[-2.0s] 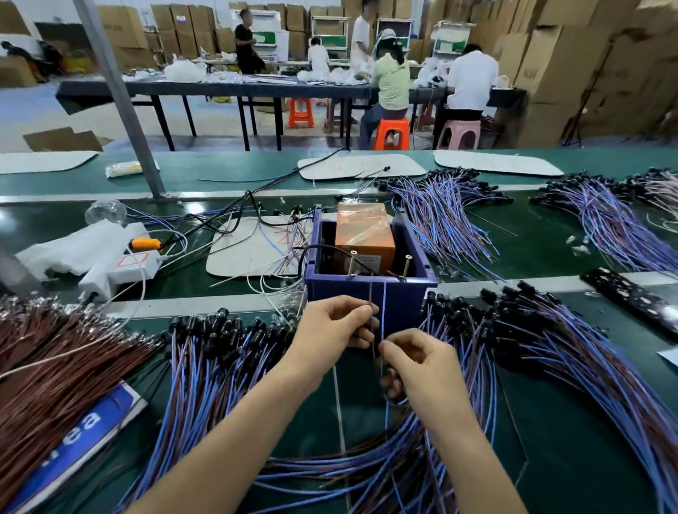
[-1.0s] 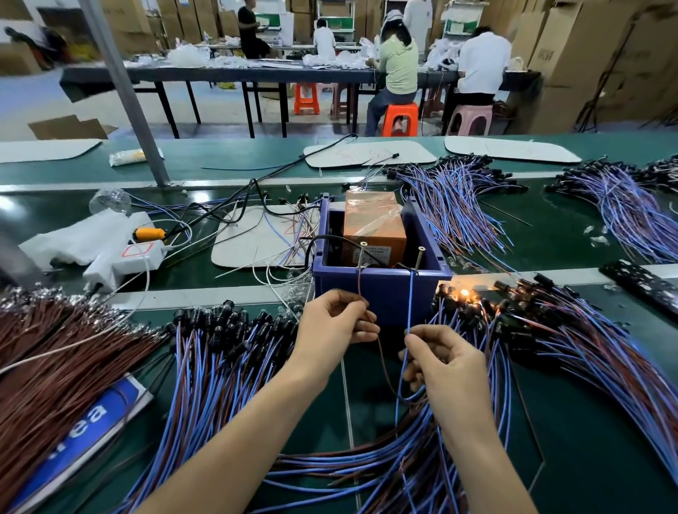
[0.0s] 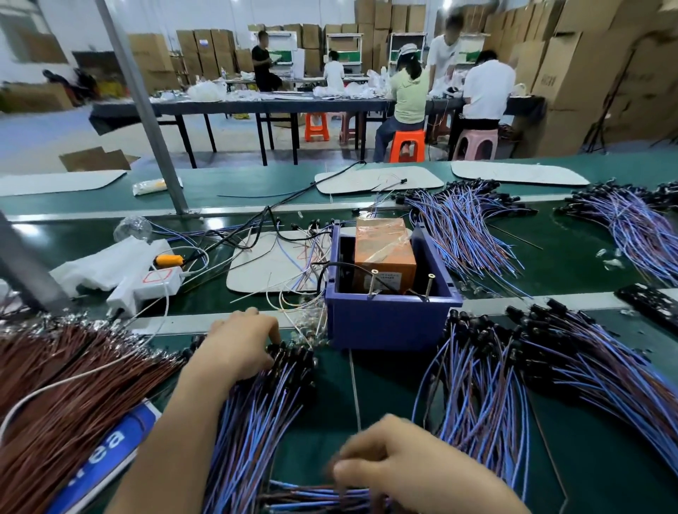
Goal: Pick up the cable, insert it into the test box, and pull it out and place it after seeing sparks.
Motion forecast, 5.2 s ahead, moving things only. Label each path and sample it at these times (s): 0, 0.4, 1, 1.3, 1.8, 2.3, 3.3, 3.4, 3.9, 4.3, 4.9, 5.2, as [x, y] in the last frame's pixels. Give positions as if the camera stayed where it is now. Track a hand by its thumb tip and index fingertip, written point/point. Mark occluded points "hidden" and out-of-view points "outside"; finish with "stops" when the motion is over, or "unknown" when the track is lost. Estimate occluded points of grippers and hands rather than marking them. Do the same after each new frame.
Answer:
blue and brown cable with black end: hidden hidden [253, 363] [292, 322] [339, 313] [343, 309] [427, 296] [418, 301] [407, 353] [392, 365] [415, 392] [423, 401]
left hand: [274, 359]/[279, 340] [270, 346]/[272, 333] [264, 303]/[272, 304] [307, 252]/[311, 242] [339, 313]/[347, 295] [332, 317]/[343, 337] [294, 313]/[307, 324] [288, 311]/[303, 317] [327, 343]/[324, 352] [331, 311]/[327, 298] [354, 312]/[362, 310] [367, 317]/[367, 316]
right hand: [329, 460]/[323, 473] [291, 374]/[288, 383] [276, 354]/[266, 360] [301, 308]/[284, 331] [336, 292]/[321, 301] [373, 267]/[363, 255] [551, 271]/[551, 250] [533, 283]/[520, 264] [331, 332]/[299, 303] [355, 338]/[338, 337] [392, 331]/[387, 340] [424, 336]/[418, 349]

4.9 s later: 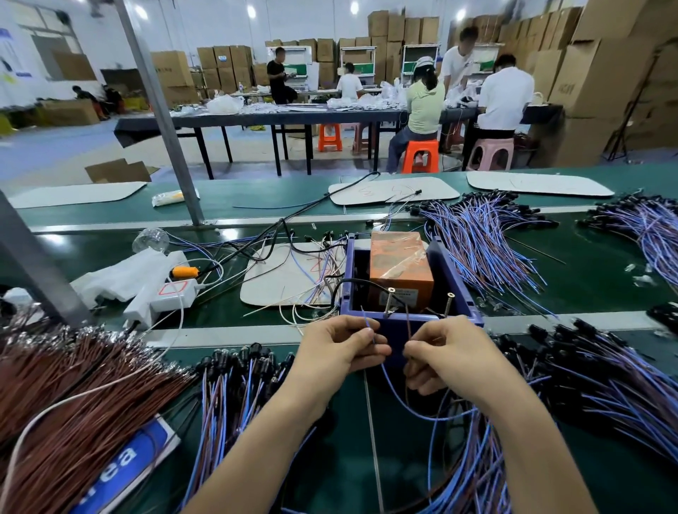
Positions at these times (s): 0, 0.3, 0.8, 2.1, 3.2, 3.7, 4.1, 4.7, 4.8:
blue and brown cable with black end: [434, 419] [443, 428] [447, 429] [434, 448] hidden hidden hidden hidden hidden
blue and brown cable with black end: hidden hidden hidden hidden [280, 405] [347, 356] [413, 333] [545, 281] [449, 304]
left hand: [370, 331]/[378, 330] [383, 337]/[384, 337] [391, 349]/[399, 337] [300, 377]/[303, 358] [322, 344]/[312, 350] [363, 324]/[379, 312] [384, 369]/[402, 389] [384, 324]/[398, 314] [384, 306]/[392, 278]
right hand: [409, 352]/[404, 362] [443, 357]/[437, 372] [456, 354]/[447, 373] [396, 401]/[379, 402] [332, 399]/[317, 395] [399, 287]/[351, 315] [434, 272]/[411, 272] [572, 238]/[478, 301] [461, 262]/[415, 337]

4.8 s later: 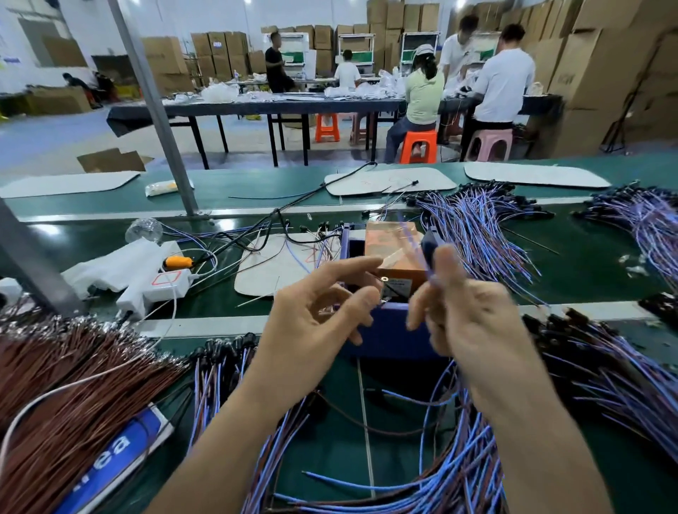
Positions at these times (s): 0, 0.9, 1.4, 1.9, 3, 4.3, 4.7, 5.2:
blue and brown cable with black end: [440, 291] [418, 407] [488, 337] [489, 304] [424, 370] [409, 360] stops
left hand: [375, 294]/[384, 266] [392, 332]/[398, 342] [327, 268]/[327, 269] [332, 277]/[343, 282] [372, 332]/[383, 341] [371, 329]/[382, 338] [373, 336]/[381, 347] [370, 323]/[381, 342]
right hand: [452, 249]/[405, 325] [404, 314]/[404, 320] outside [644, 228]/[627, 255] [456, 330]/[439, 340] [433, 329]/[417, 346] [435, 334]/[422, 351] [437, 329]/[423, 348]

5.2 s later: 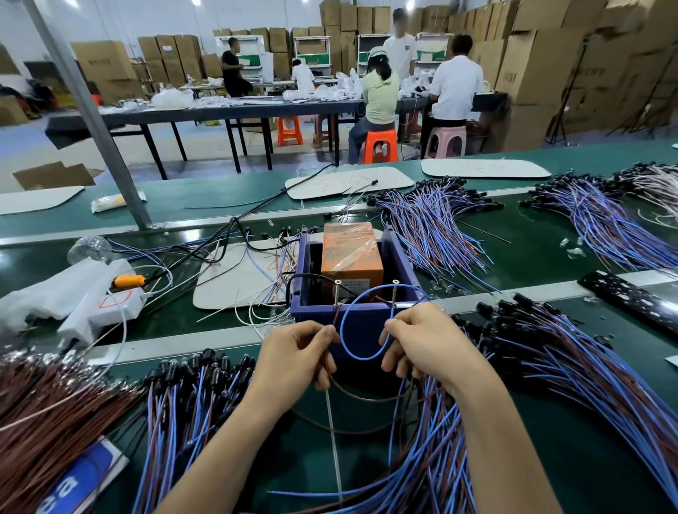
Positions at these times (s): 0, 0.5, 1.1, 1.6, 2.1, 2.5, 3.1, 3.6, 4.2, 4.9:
blue and brown cable with black end: [371, 362] [372, 363] [321, 412] [416, 412] [426, 418] hidden hidden hidden hidden hidden
blue and brown cable with black end: hidden hidden hidden hidden hidden hidden hidden [194, 463] [409, 425] [466, 346]
left hand: [328, 326]/[340, 345] [327, 326]/[338, 345] [336, 348]/[346, 360] [317, 438]/[359, 452] [409, 399]/[427, 414] [449, 494]/[453, 449] outside/[430, 470] [234, 427]/[235, 405] outside [390, 324]/[386, 273]
right hand: [393, 326]/[381, 346] [396, 327]/[383, 346] [327, 418]/[330, 443] [416, 354]/[431, 370] [420, 384]/[434, 372] [440, 320]/[452, 322] [423, 320]/[435, 303] [430, 322]/[437, 297] [400, 273]/[377, 279] [438, 278]/[416, 307]

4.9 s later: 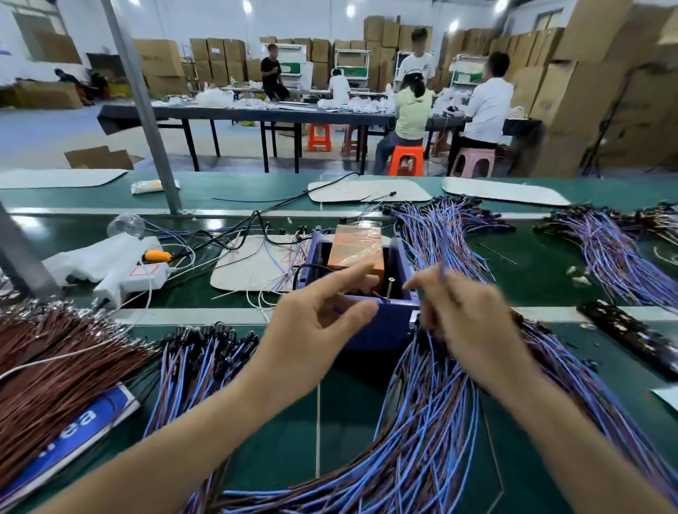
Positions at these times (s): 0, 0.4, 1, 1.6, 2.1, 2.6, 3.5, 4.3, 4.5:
blue and brown cable with black end: [440, 334] [382, 401] [378, 411] [383, 402] [381, 401] [382, 405] [358, 449] hidden hidden
blue and brown cable with black end: hidden hidden hidden hidden hidden hidden [180, 423] [456, 325] [504, 231]
left hand: [374, 306]/[377, 263] [375, 331]/[391, 341] [357, 323]/[365, 328] [336, 306]/[343, 319] [330, 309]/[338, 317] [334, 309]/[342, 323] [208, 338]/[204, 334] [344, 466]/[378, 456] [327, 386]/[382, 333]
right hand: [421, 273]/[401, 297] [378, 369]/[357, 336] [368, 309]/[358, 308] [380, 305]/[367, 308] [380, 306]/[364, 310] [376, 305]/[359, 315] [303, 449]/[302, 447] [485, 263]/[461, 259] [526, 202]/[505, 211]

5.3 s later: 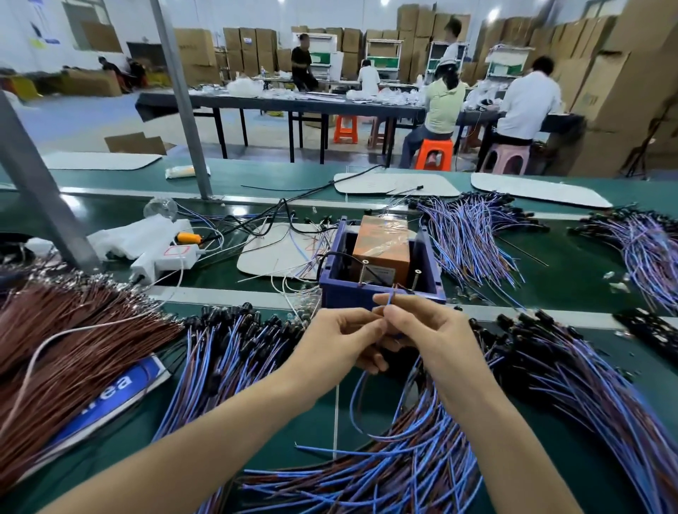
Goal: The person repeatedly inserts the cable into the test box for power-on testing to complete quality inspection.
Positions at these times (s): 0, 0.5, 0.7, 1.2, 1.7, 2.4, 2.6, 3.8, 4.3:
blue and brown cable with black end: [366, 424] [372, 431] [374, 430] [376, 429] [349, 432] [306, 342] [333, 364] hidden hidden
blue and brown cable with black end: hidden hidden hidden hidden hidden hidden hidden [352, 316] [530, 277]
left hand: [386, 322]/[399, 332] [360, 298]/[370, 316] [356, 297]/[365, 316] [354, 299]/[365, 316] [335, 347]/[340, 357] [209, 314]/[213, 321] [179, 349]/[208, 347] [293, 356]/[312, 351] [337, 387]/[372, 371]
right hand: [381, 311]/[373, 301] [402, 303]/[393, 301] [400, 302]/[392, 300] [398, 300]/[388, 301] [325, 368]/[323, 385] [378, 361]/[371, 351] [439, 344]/[428, 321] [369, 293]/[344, 291] [656, 212]/[600, 204]

